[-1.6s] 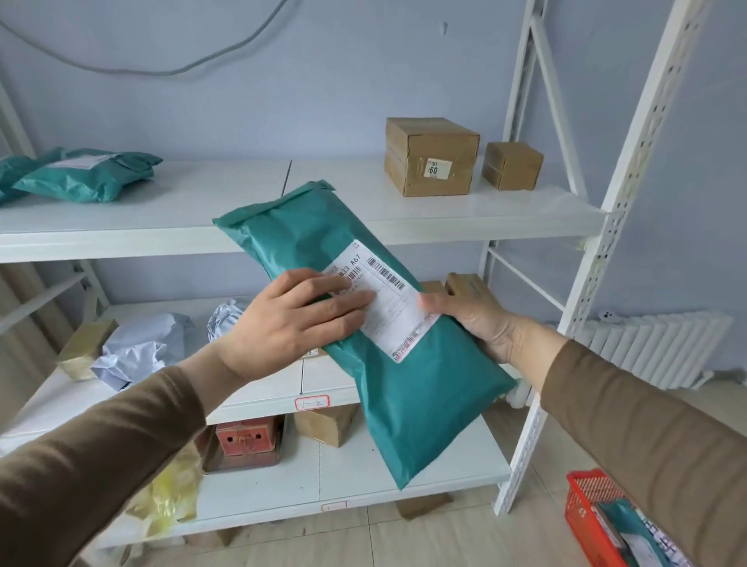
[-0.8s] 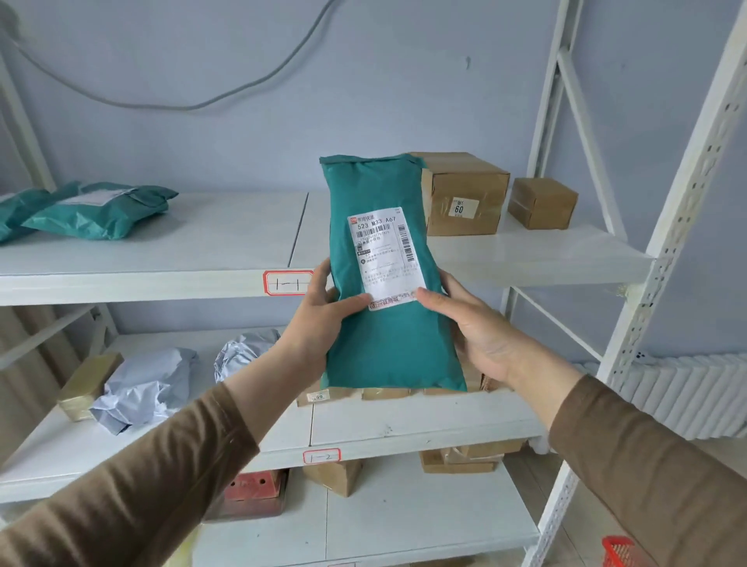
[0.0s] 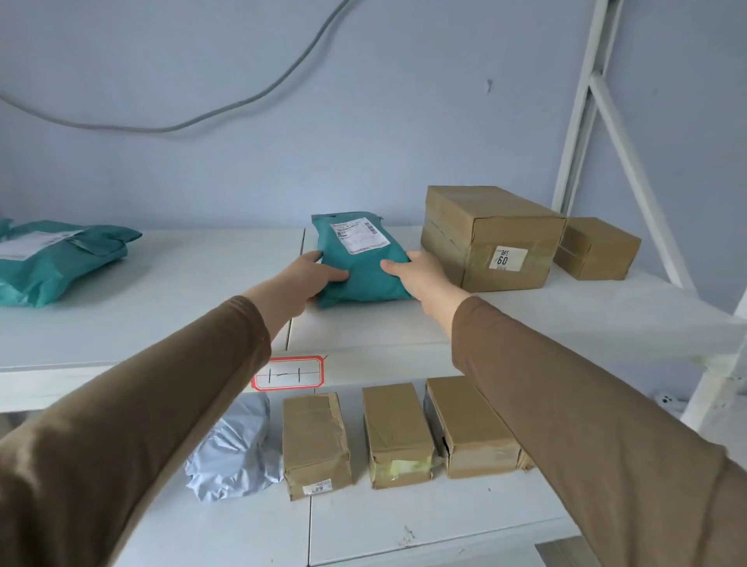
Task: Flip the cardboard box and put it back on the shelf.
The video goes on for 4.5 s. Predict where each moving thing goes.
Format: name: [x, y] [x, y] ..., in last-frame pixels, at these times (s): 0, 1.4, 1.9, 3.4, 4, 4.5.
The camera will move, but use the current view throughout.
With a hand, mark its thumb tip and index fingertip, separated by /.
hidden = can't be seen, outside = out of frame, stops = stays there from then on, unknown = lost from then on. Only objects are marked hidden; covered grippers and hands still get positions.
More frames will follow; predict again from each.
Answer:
large cardboard box: [490, 236] [578, 136] [508, 360] [575, 323] [540, 233] [494, 241]
left hand: [349, 278]/[339, 262] [552, 273]/[499, 187] [489, 564]/[406, 433] [554, 370]/[513, 334] [543, 217]/[528, 236] [490, 214]/[473, 233]
right hand: [380, 263]/[385, 264] [651, 268]/[673, 216] [640, 526]/[621, 476] outside/[661, 374] [641, 185]/[588, 221] [563, 196]/[537, 233]

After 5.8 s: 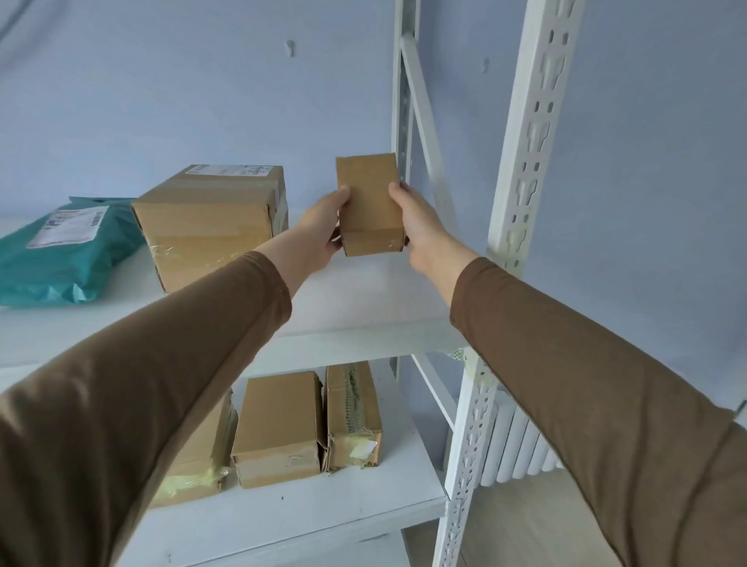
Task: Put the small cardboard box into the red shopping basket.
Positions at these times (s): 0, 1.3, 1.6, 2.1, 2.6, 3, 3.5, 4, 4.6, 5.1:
small cardboard box with white label: [370, 203] [334, 505] [337, 533] [358, 425] [451, 496] outside outside outside outside outside
left hand: [352, 190]/[355, 199] [219, 520]/[226, 509] [189, 451]/[283, 418] [331, 515]/[306, 410] outside/[400, 480] outside/[579, 562] outside outside outside outside
right hand: [389, 186]/[379, 191] outside/[386, 475] outside/[382, 481] [437, 400]/[459, 347] outside/[494, 502] outside outside outside outside outside

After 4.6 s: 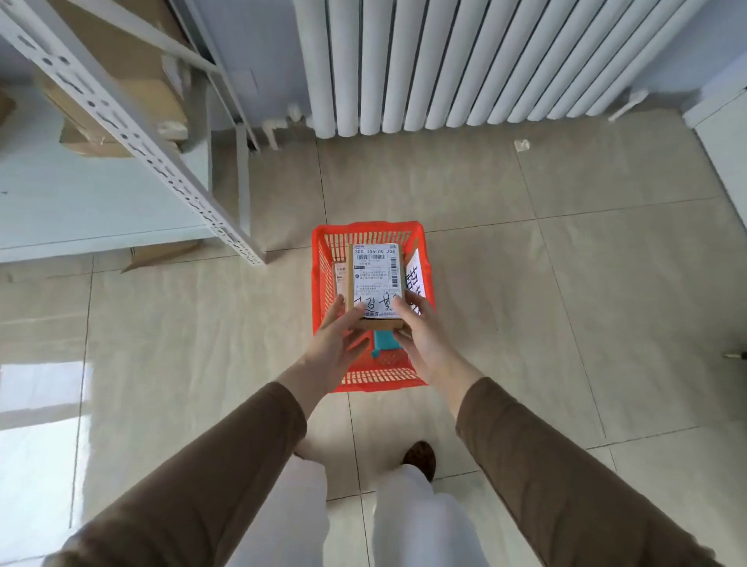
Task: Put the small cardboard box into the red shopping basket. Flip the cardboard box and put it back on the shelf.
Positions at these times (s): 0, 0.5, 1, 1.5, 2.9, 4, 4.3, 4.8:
small cardboard box with white label: [376, 284] [359, 328] [354, 328] [353, 330] hidden hidden hidden hidden
left hand: [368, 307]/[360, 294] [355, 338]/[361, 342] [349, 338]/[357, 342] [356, 345]/[356, 345] unknown
right hand: [389, 299]/[393, 292] [366, 336]/[370, 331] [363, 337]/[360, 334] [363, 338]/[362, 338] unknown

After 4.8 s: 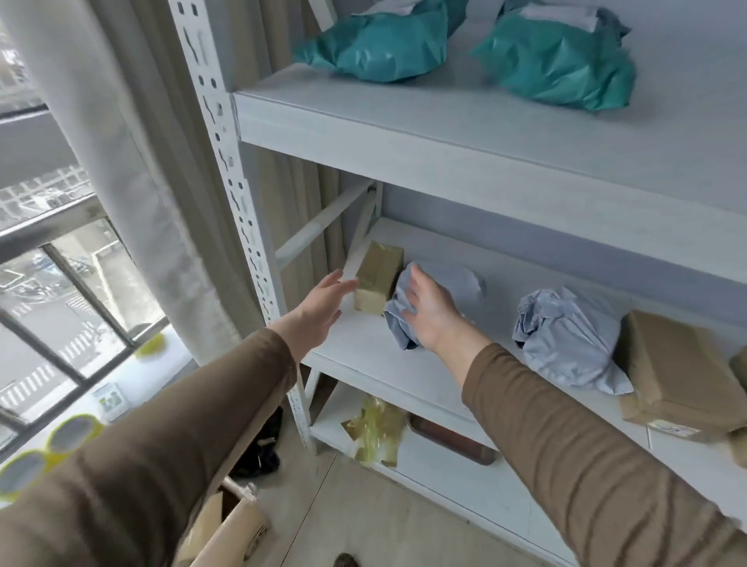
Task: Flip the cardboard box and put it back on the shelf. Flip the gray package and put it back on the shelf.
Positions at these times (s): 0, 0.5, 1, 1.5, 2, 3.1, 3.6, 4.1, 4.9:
small yellowish taped box: [378, 277] [377, 274] [369, 260] [403, 316] outside [369, 480] [354, 335] [361, 279] [365, 277]
flat gray mailer package: [449, 298] [449, 298] [449, 298] [449, 298] [449, 298] [449, 298] [449, 298] [449, 298] [431, 302]
left hand: [361, 283]/[345, 271] [367, 266]/[359, 266] [357, 260]/[364, 260] [363, 341]/[373, 320] outside [342, 412]/[364, 422] [342, 352]/[335, 346] [350, 292]/[355, 285] [423, 289]/[404, 284]
right hand: [409, 268]/[404, 274] [388, 262]/[382, 269] [381, 259]/[374, 263] [420, 355]/[425, 344] outside outside/[401, 487] [351, 338]/[367, 349] [366, 293]/[364, 293] [452, 303]/[462, 314]

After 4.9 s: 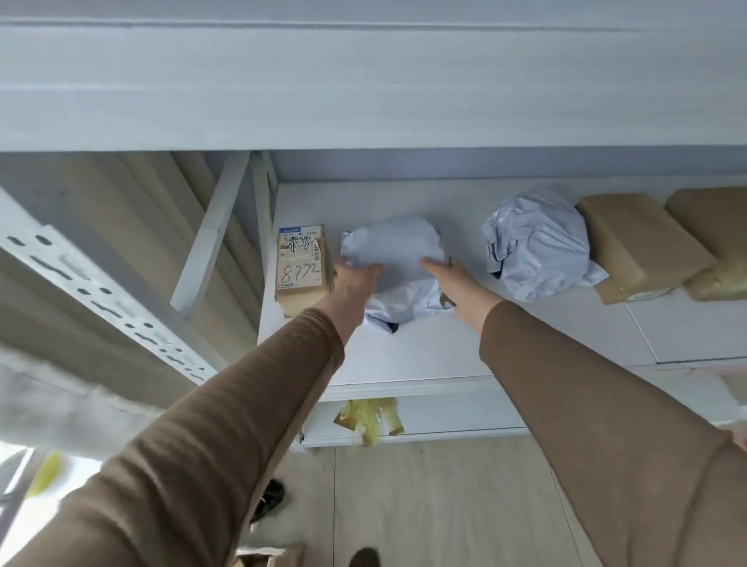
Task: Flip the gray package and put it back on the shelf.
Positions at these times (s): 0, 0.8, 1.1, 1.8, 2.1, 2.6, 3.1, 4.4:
flat gray mailer package: [394, 269] [660, 515] outside outside outside [521, 491] [429, 278] [409, 260]
crumpled gray mailer package: [539, 244] [539, 244] [539, 244] [539, 244] [539, 244] [539, 244] [539, 244] [566, 267]
left hand: [384, 261]/[354, 260] [571, 491]/[422, 381] unknown
right hand: [420, 263]/[433, 269] [719, 500]/[721, 436] outside outside outside [631, 528]/[591, 474] [462, 291]/[466, 287] [610, 276]/[601, 266]

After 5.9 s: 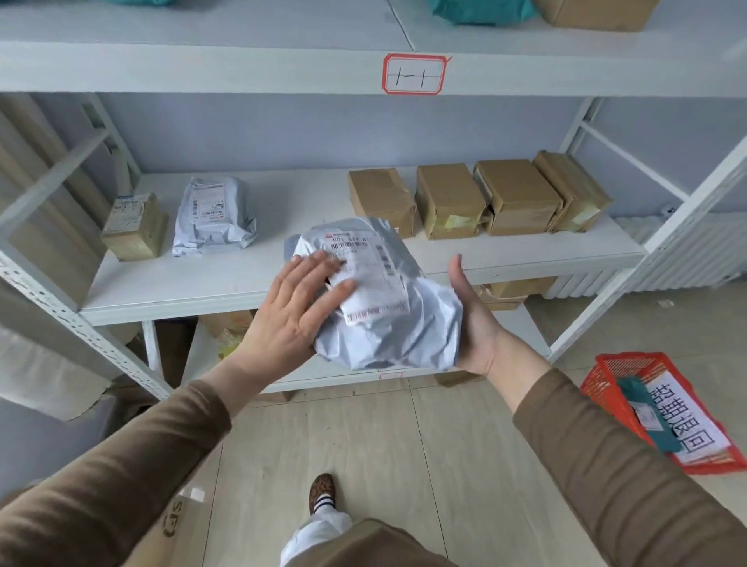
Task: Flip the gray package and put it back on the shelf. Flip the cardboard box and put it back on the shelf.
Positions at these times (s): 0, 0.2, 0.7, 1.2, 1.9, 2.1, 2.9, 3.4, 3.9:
crumpled gray mailer package: [376, 295] [380, 302] [379, 274] [318, 219] [301, 199] stops
dented cardboard box with sticker: [382, 199] [382, 199] [382, 199] [382, 199] [382, 199] [382, 199] [390, 185] [425, 217] [507, 276]
left hand: [336, 305]/[344, 269] [338, 310]/[364, 297] [371, 288]/[343, 270] [314, 219]/[295, 229] [295, 191]/[262, 190] [330, 179]/[311, 160] [380, 192]/[373, 199] [426, 233]/[401, 220] [465, 294]/[482, 247]
right hand: [443, 257]/[379, 290] [409, 301]/[383, 315] [391, 282]/[388, 269] [335, 221]/[337, 220] [326, 201]/[335, 199] [377, 189]/[381, 177] [416, 194]/[419, 196] [466, 236]/[465, 228] [569, 238]/[525, 259]

